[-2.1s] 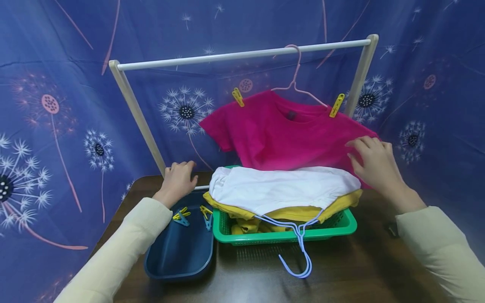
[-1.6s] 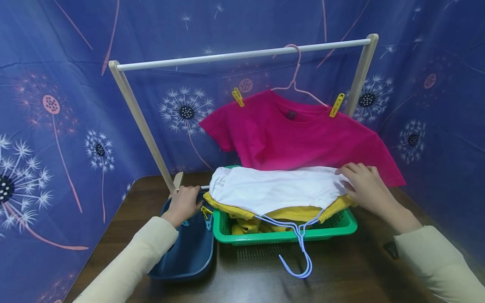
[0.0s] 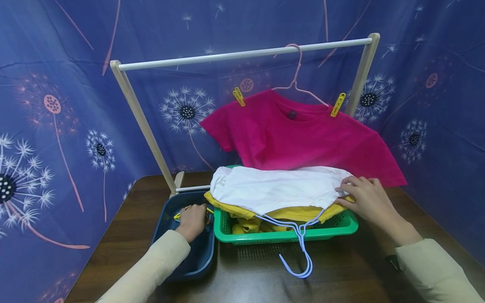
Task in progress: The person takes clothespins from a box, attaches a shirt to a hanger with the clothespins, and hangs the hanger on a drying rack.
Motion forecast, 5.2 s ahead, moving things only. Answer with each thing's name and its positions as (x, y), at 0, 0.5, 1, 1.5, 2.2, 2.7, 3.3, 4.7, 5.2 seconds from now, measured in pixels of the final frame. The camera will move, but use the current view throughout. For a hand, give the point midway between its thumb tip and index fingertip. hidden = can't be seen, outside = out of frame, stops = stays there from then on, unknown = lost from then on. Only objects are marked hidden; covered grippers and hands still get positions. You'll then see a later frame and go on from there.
white T-shirt on blue hanger: (282, 188) (282, 187) (282, 186) (281, 184) (281, 181) (280, 179) stops
light blue clothespin: (208, 221) hidden hidden hidden hidden hidden (195, 191) (219, 175) (230, 176)
left hand: (211, 218) (208, 218) (208, 218) (206, 222) (202, 214) (197, 208) (198, 192) (220, 177) (231, 179)
right hand: (343, 198) (342, 198) (344, 197) (344, 195) (346, 190) (346, 184) (345, 178) (343, 174) (343, 174)

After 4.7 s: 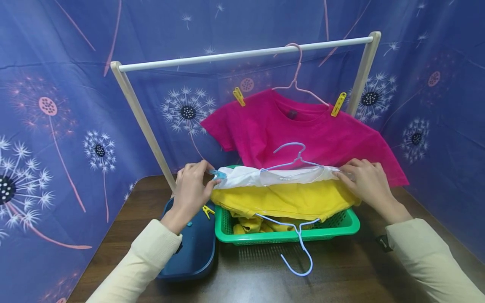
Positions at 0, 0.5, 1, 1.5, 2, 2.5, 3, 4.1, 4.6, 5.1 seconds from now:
light blue clothespin: (219, 175) (230, 176) (237, 176) (240, 177) stops
left hand: (220, 177) (231, 179) (238, 179) (241, 179) (242, 179) (244, 179) (243, 179) (223, 178) (207, 185) (205, 201)

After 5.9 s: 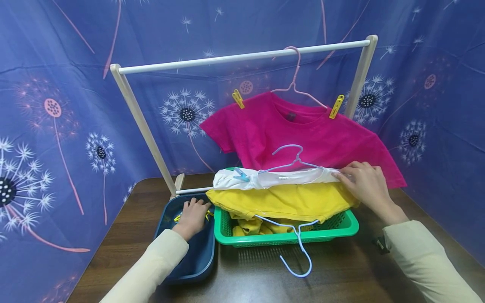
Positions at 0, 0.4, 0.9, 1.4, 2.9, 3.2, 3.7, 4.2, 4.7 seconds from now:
yellow clothespin: (208, 214) (210, 210) (210, 213) (210, 213) (196, 205) (194, 197) (199, 181) (208, 171) (224, 163)
left hand: (212, 215) (214, 217) (213, 219) (214, 220) (202, 211) (201, 198) (207, 182) (217, 171) (233, 164)

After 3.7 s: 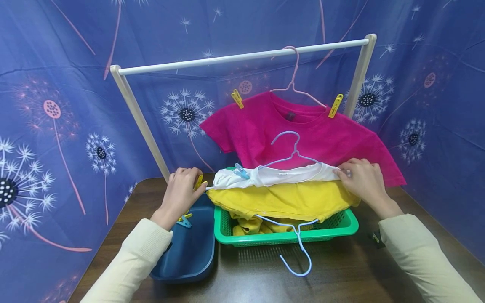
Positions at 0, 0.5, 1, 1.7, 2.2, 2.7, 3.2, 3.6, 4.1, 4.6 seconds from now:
white T-shirt on blue hanger: (279, 176) (279, 175) (279, 174) (281, 175) (292, 175) (266, 174) (266, 175) (271, 175) stops
yellow clothespin: (199, 181) (207, 171) (224, 163) (257, 169) (284, 179) (304, 179) (317, 168) (329, 164) hidden hidden
left hand: (207, 182) (217, 170) (232, 163) (265, 171) (295, 184) (315, 182) (326, 169) (338, 165) (345, 164) (342, 166)

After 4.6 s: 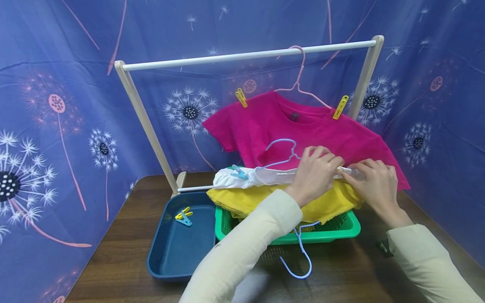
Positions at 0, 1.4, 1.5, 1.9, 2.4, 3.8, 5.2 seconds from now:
white T-shirt on blue hanger: (277, 177) (274, 177) (271, 177) (291, 174) (282, 175) (282, 175) (280, 165)
left hand: (346, 168) (333, 182) (326, 184) (303, 186) (272, 172) (235, 180) (222, 155)
right hand: (356, 171) (355, 172) (355, 172) (354, 171) (354, 172) (354, 172) (355, 152)

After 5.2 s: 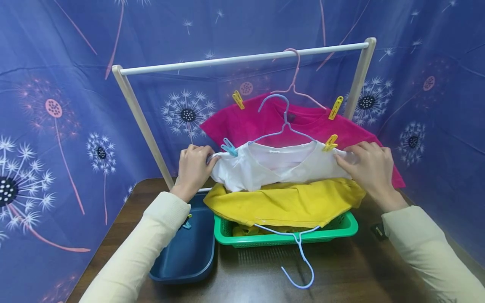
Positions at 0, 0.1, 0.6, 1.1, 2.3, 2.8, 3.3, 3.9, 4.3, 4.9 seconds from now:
white T-shirt on blue hanger: (277, 166) (277, 164) (276, 156) (274, 149) (272, 146) (272, 146) (272, 152) stops
left hand: (220, 156) (218, 153) (213, 133) (208, 119) (206, 112) (205, 109) (203, 128) (197, 143) (191, 161) (190, 197)
right hand: (350, 152) (349, 149) (344, 132) (344, 121) (335, 115) (334, 114) (329, 122) (340, 124) (343, 143) (338, 183)

